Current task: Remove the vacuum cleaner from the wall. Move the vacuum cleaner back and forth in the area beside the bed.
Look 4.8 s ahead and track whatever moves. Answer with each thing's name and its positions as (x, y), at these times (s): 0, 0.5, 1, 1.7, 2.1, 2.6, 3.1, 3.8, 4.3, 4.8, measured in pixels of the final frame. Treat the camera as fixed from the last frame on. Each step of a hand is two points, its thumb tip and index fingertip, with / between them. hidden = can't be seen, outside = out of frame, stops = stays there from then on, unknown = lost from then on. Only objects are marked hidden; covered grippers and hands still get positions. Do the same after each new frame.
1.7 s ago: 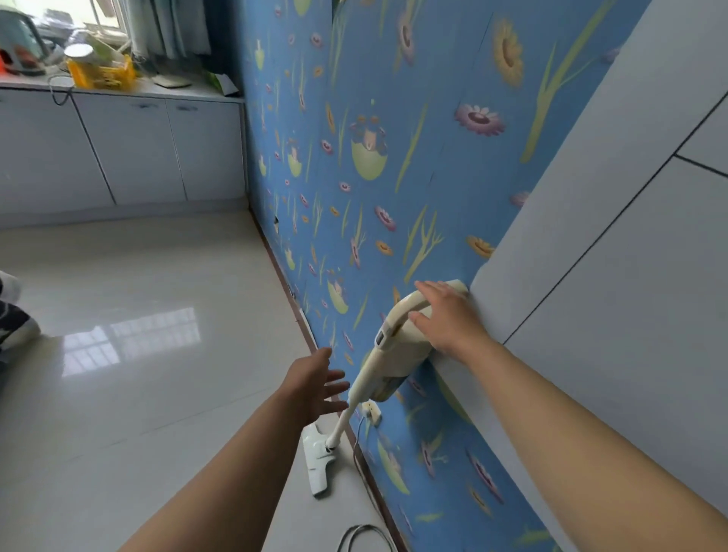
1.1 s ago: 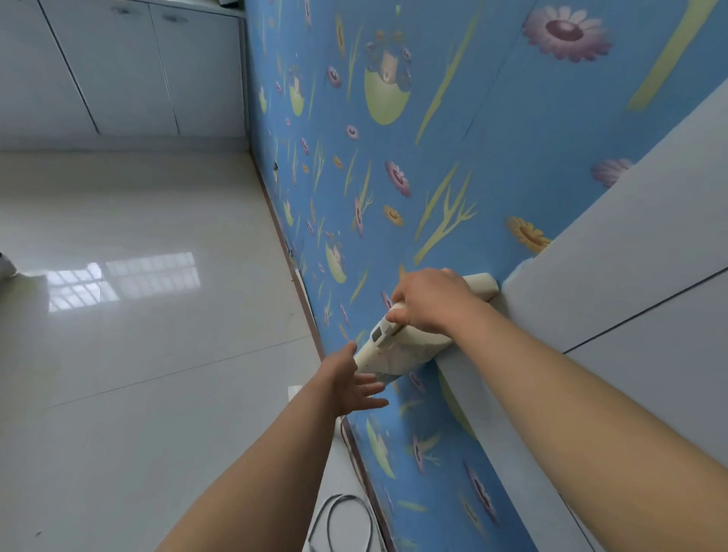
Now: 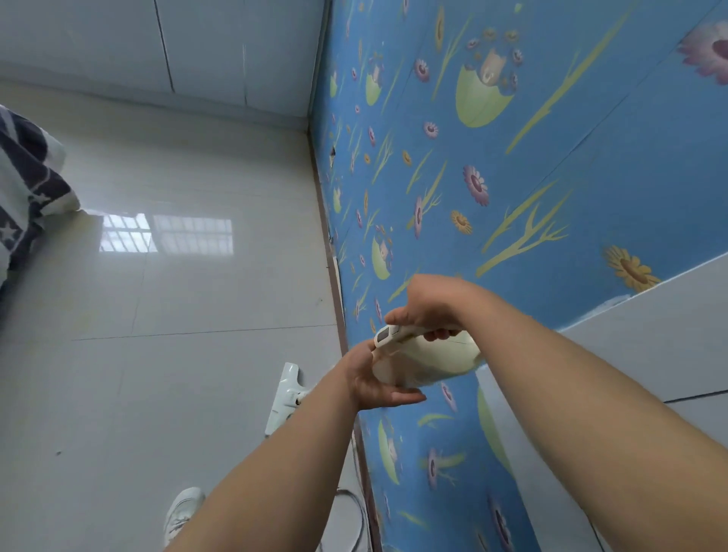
cream stick vacuum cleaner: (419, 359) (278, 335) (125, 338) outside outside outside outside outside outside outside
left hand: (402, 346)/(418, 355) (233, 331)/(251, 320) outside/(49, 332) outside outside unknown
right hand: (386, 316)/(423, 329) (187, 306)/(222, 322) outside outside outside unknown

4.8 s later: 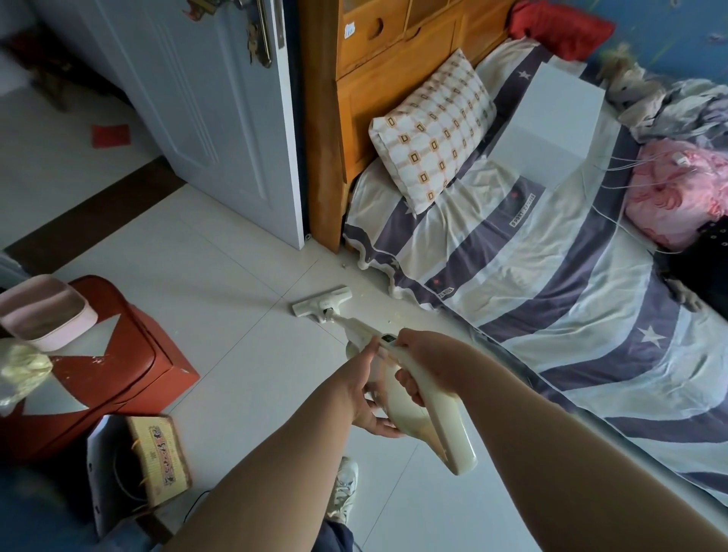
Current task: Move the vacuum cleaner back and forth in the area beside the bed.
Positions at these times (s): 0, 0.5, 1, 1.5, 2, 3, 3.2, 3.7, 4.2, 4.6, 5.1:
cream stick vacuum cleaner: (398, 389) (396, 372) (434, 340) (453, 317) (411, 296) (366, 285) (367, 286) (373, 302) (382, 295) (402, 306) (422, 332)
left hand: (390, 336)/(392, 385) (388, 321)/(394, 369) (427, 291)/(429, 335) (442, 271)/(442, 312) (409, 252)/(398, 295) (367, 246)/(367, 286) (368, 248)/(370, 286) (380, 262)/(376, 302) (395, 258)/(389, 293) (409, 265)/(401, 302) (428, 290)/(419, 327)
right hand: (397, 348)/(398, 367) (393, 328)/(395, 345) (430, 295)/(437, 311) (446, 265)/(454, 289) (406, 245)/(407, 267) (367, 243)/(365, 255) (368, 248)/(366, 255) (370, 261)/(375, 268) (384, 254)/(385, 264) (404, 262)/(405, 274) (424, 289)/(426, 304)

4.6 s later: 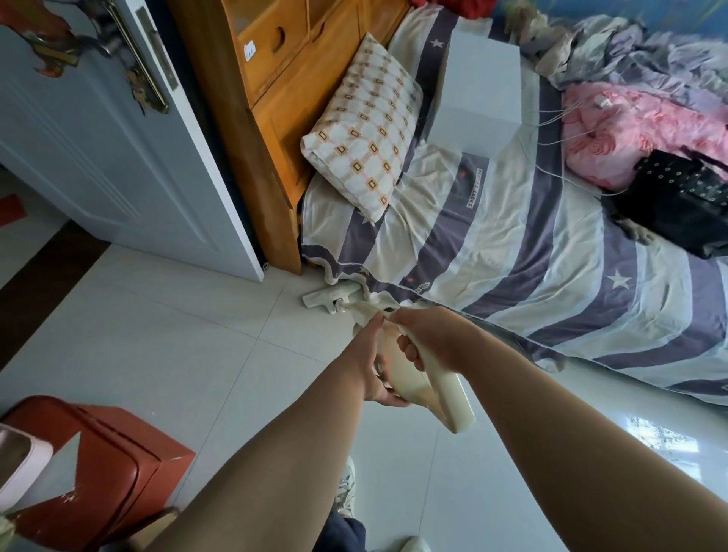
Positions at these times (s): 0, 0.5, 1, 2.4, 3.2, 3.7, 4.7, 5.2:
cream stick vacuum cleaner: (402, 364) (431, 389) (457, 421) (507, 489) (415, 394) (426, 401) (444, 404) (454, 415)
left hand: (395, 313)/(395, 350) (423, 336)/(422, 372) (445, 374)/(452, 404) (496, 428)/(509, 463) (431, 344)/(430, 380) (443, 352)/(446, 390) (463, 357)/(461, 399) (456, 364)/(464, 407)
right hand: (392, 321)/(397, 336) (423, 347)/(430, 364) (451, 380)/(460, 401) (507, 446)/(521, 468) (419, 346)/(415, 368) (433, 353)/(429, 374) (451, 355)/(453, 370) (456, 371)/(456, 380)

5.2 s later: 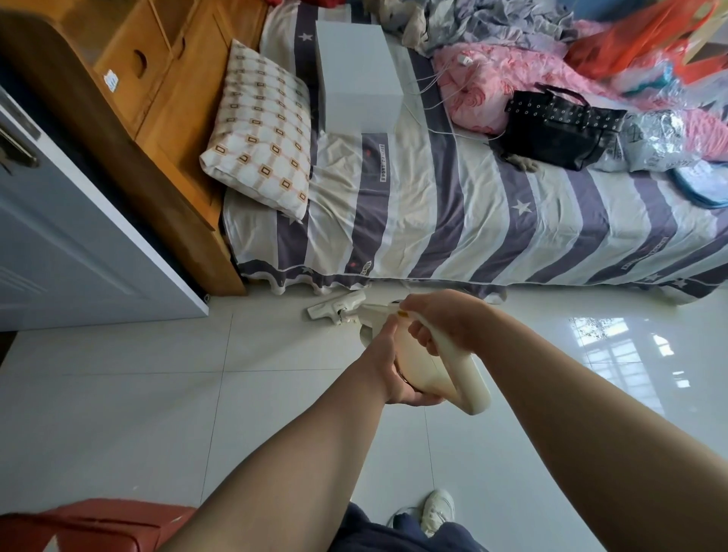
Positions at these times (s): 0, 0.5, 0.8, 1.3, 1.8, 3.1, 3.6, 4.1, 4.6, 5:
cream stick vacuum cleaner: (415, 354) (457, 368) (483, 374) (501, 373) (478, 362) (346, 319) (334, 314) (370, 336) (413, 359) (435, 370)
left hand: (405, 312)/(424, 347) (438, 328)/(462, 356) (461, 333)/(482, 361) (480, 334)/(500, 362) (456, 325)/(474, 352) (337, 288)/(357, 315) (322, 286)/(342, 309) (365, 304)/(381, 321) (402, 326)/(420, 341) (428, 334)/(441, 350)
right hand: (404, 316)/(406, 321) (438, 326)/(448, 338) (462, 333)/(480, 339) (480, 335)/(497, 348) (460, 328)/(472, 337) (331, 286)/(337, 296) (317, 284)/(321, 289) (356, 306)/(361, 318) (401, 327)/(404, 339) (423, 333)/(430, 348)

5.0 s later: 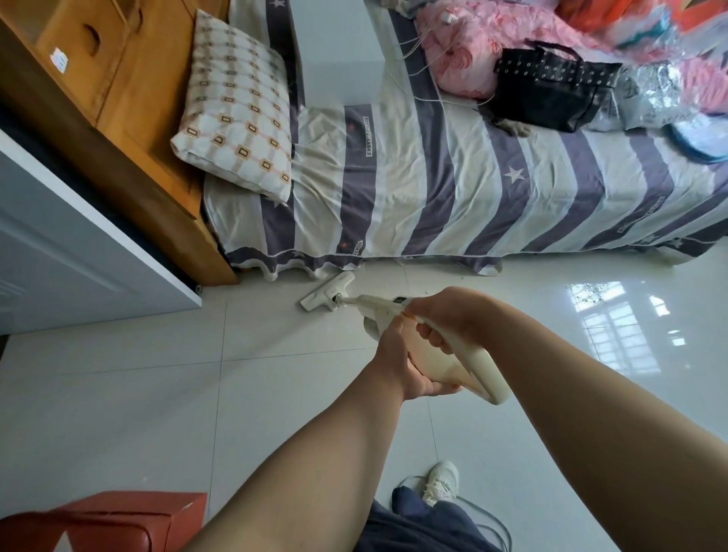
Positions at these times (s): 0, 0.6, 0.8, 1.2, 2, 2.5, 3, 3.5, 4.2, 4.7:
cream stick vacuum cleaner: (427, 349) (486, 354) (508, 355) (539, 360) (528, 374) (576, 377) (591, 348) (587, 316) (649, 315) (689, 324)
left hand: (418, 313)/(432, 328) (475, 317)/(489, 333) (498, 320)/(514, 336) (524, 323)/(543, 343) (507, 339)/(521, 351) (551, 346)/(568, 357) (563, 320)/(582, 330) (563, 293)/(578, 301) (619, 294)/(637, 303) (659, 295)/(668, 311)
right hand: (411, 313)/(419, 328) (472, 318)/(483, 333) (493, 318)/(507, 335) (525, 323)/(539, 338) (515, 347)/(530, 360) (558, 354)/(592, 367) (571, 324)/(608, 339) (570, 290)/(600, 303) (630, 291)/(667, 299) (670, 298)/(707, 307)

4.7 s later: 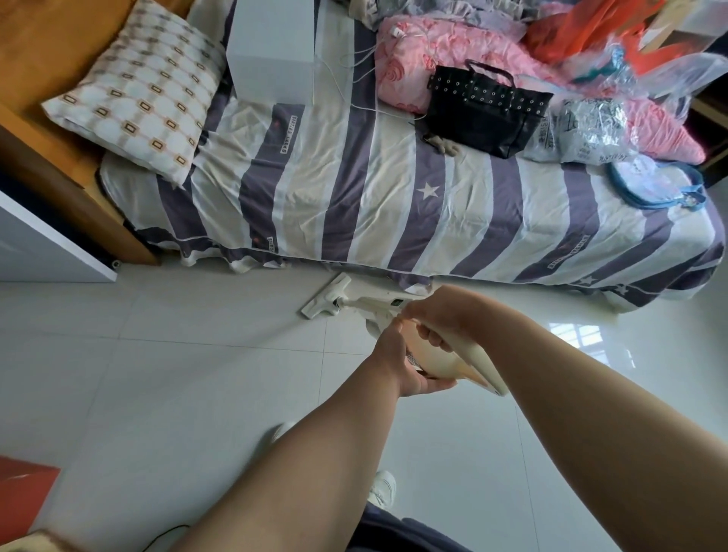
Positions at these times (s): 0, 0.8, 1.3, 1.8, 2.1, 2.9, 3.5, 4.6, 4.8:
cream stick vacuum cleaner: (430, 349) (435, 354) (417, 360) (457, 366) (475, 370) (498, 388) (497, 405) (384, 357) (367, 353)
left hand: (424, 316)/(433, 335) (420, 316)/(438, 345) (403, 323)/(423, 350) (435, 328)/(459, 354) (451, 332)/(476, 356) (474, 348)/(496, 371) (482, 360)/(497, 392) (375, 318)/(393, 348) (357, 314)/(375, 344)
right hand: (408, 317)/(423, 330) (415, 318)/(426, 331) (399, 329)/(412, 344) (432, 335)/(454, 355) (451, 338)/(476, 358) (476, 356)/(500, 374) (477, 372)/(495, 389) (360, 323)/(374, 340) (343, 318)/(355, 332)

